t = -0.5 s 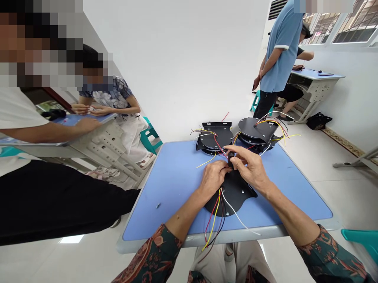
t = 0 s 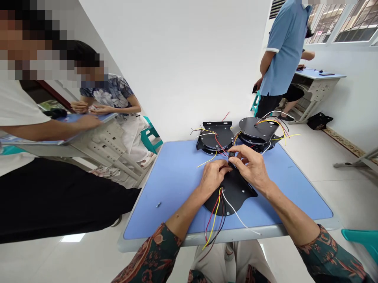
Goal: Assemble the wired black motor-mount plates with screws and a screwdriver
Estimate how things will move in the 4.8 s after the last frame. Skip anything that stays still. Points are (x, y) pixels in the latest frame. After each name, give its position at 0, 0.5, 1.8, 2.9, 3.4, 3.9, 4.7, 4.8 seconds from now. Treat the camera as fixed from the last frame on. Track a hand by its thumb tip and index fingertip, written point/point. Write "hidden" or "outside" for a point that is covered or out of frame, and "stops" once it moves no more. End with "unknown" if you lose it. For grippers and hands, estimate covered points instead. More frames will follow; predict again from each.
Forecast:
black-handled screwdriver: (231, 159) (230, 159) (230, 160) (232, 159) (234, 157) (254, 163) (263, 237) (272, 256)
left hand: (228, 168)/(231, 170) (227, 167)/(231, 170) (227, 168)/(231, 171) (229, 168)/(231, 171) (228, 165)/(232, 167) (212, 172)/(216, 170) (156, 204)/(160, 201) (157, 203)/(161, 203)
right hand: (230, 156)/(226, 152) (231, 156)/(227, 153) (231, 156)/(228, 154) (232, 153)/(226, 152) (232, 150)/(232, 150) (243, 162)/(253, 168) (236, 225)/(250, 230) (237, 233)/(248, 234)

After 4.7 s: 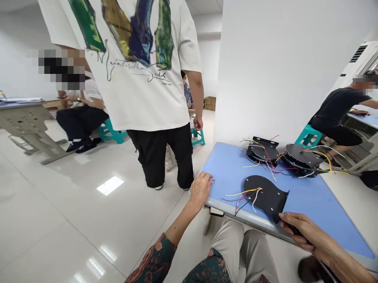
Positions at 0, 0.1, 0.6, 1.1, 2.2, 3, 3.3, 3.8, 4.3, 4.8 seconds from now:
black-handled screwdriver: (297, 232) (306, 242) (309, 203) (287, 160) (287, 160) (285, 160) (281, 159) (279, 161) (274, 165) (273, 166)
small silver screw: (213, 180) (213, 181) (236, 172) (261, 163) (267, 170) (266, 171) (263, 170) (264, 170) (263, 176) (263, 177)
left hand: (210, 181)/(213, 180) (211, 180)/(213, 182) (222, 176)/(220, 176) (260, 164)/(259, 163) (265, 173)/(267, 168) (265, 173)/(267, 168) (260, 171)/(266, 168) (259, 171)/(265, 167) (258, 174)/(266, 174) (258, 176)/(265, 178)
right hand: (275, 214)/(283, 226) (278, 216)/(284, 226) (295, 178)/(294, 184) (294, 150)/(291, 150) (298, 155)/(293, 156) (295, 156)/(288, 157) (288, 157)/(283, 154) (282, 159)/(280, 157) (277, 161)/(274, 160) (275, 164)/(272, 161)

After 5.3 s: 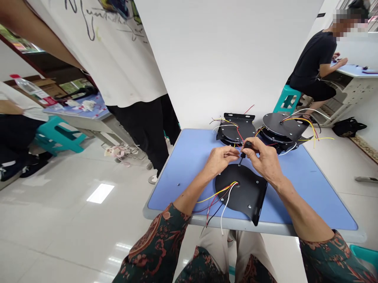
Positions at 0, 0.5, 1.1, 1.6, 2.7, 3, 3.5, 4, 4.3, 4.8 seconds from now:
black motor-mount plate with wires: (241, 190) (241, 190) (241, 190) (241, 190) (241, 190) (241, 190) (241, 190) (239, 193) (233, 180) (181, 132)
black-handled screwdriver: (243, 153) (243, 152) (244, 152) (247, 154) (246, 153) (247, 152) (294, 150) (277, 207) (280, 198) (302, 167)
left hand: (237, 159)/(240, 155) (242, 162)/(241, 165) (241, 163)/(240, 164) (241, 163)/(244, 166) (242, 163)/(242, 165) (242, 163)/(242, 165) (236, 151)/(240, 156) (226, 173)/(223, 173) (223, 164)/(218, 168) (176, 132)/(172, 131)
right hand: (242, 148)/(242, 147) (245, 148)/(237, 142) (242, 149)/(243, 151) (244, 150)/(245, 152) (243, 150)/(241, 148) (245, 148)/(241, 147) (300, 130)/(294, 137) (258, 192)/(264, 204) (252, 173)/(262, 185) (275, 134)/(283, 147)

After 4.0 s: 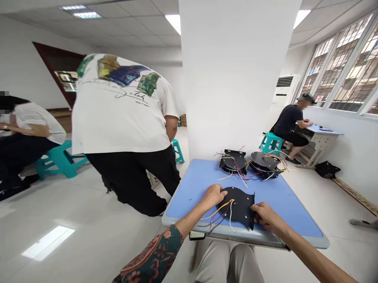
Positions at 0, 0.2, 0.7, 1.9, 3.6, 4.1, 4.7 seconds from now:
black motor-mount plate with wires: (236, 206) (232, 192) (196, 160) (205, 167) stops
black motor-mount plate with wires: (265, 160) (265, 160) (265, 160) (266, 159) (240, 200) stops
black-handled screwdriver: (264, 219) (264, 207) (274, 185) (286, 177) (286, 216) (260, 194) (251, 199)
small silver screw: (190, 200) (190, 200) (190, 200) (190, 200) hidden (236, 212) (237, 216)
left hand: (226, 193)/(224, 194) (225, 183)/(221, 187) (190, 161)/(188, 160) (192, 160)/(191, 159) (192, 199)/(194, 203) (237, 210)/(236, 213) (237, 218)/(238, 210)
right hand: (250, 209)/(255, 217) (245, 191)/(251, 198) (256, 163)/(262, 173) (273, 166)/(277, 166) (270, 195)/(274, 205) (270, 187)/(265, 188) (260, 191)/(255, 192)

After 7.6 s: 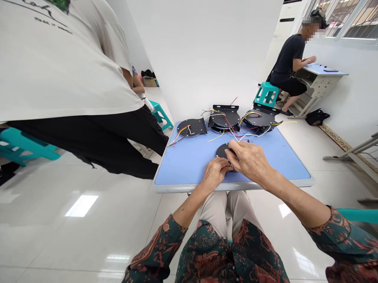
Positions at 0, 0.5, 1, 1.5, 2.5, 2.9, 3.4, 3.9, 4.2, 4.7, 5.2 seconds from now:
black motor-mount plate with wires: (233, 157) (233, 157) (233, 157) (233, 157) (233, 157) (233, 157) (233, 157) (233, 157) (241, 159) (270, 113) (261, 111)
black-handled screwdriver: (230, 157) (230, 159) (233, 160) (233, 158) (232, 160) (235, 163) (239, 154) (283, 179) (271, 185) (290, 141) (268, 129)
left hand: (229, 165)/(231, 170) (228, 164)/(229, 168) (229, 166)/(233, 170) (230, 166)/(232, 169) (229, 166)/(231, 169) (230, 167)/(231, 170) (230, 163)/(232, 164) (220, 156)/(216, 153) (229, 156)/(221, 153) (235, 141)/(234, 146) (227, 147)/(227, 151)
right hand: (226, 150)/(229, 155) (229, 153)/(230, 158) (232, 151)/(239, 157) (233, 153)/(234, 155) (232, 155)/(232, 157) (237, 156)/(235, 159) (241, 144)/(242, 149) (269, 164)/(275, 170) (249, 167)/(255, 171) (281, 127)/(284, 130) (264, 118)/(271, 117)

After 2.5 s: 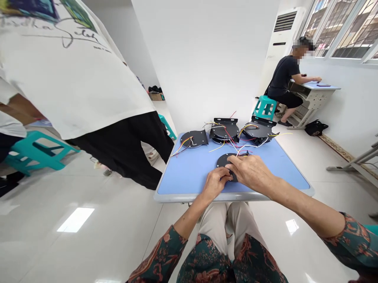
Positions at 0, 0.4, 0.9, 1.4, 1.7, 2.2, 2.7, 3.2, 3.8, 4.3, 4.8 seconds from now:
black motor-mount plate with wires: (194, 139) (194, 139) (194, 139) (194, 139) (194, 139) (194, 139) (194, 139) (194, 139) (194, 139) (195, 139) (197, 150)
black motor-mount plate with wires: (233, 167) (233, 167) (233, 167) (233, 167) (241, 169) (266, 126) (258, 124) stops
black-handled screwdriver: (232, 171) (234, 173) (238, 165) (282, 189) (270, 195) (286, 152) (266, 140) (272, 143) (237, 156) (235, 161) (235, 163)
left hand: (229, 176)/(231, 180) (231, 177)/(231, 180) (230, 173)/(232, 174) (221, 166)/(217, 164) (229, 166)/(222, 164) (235, 152)/(234, 157) (227, 157)/(228, 162) (228, 158)/(228, 162) (205, 139)/(210, 139) (195, 135)/(189, 134) (194, 145)/(189, 143)
right hand: (231, 166)/(232, 167) (237, 167)/(235, 169) (239, 155)/(241, 160) (269, 175)/(275, 180) (249, 177)/(255, 181) (277, 138)/(280, 141) (261, 130)/(268, 130) (263, 127)/(267, 131) (225, 145)/(226, 149) (223, 151)/(223, 157) (221, 154)/(221, 157)

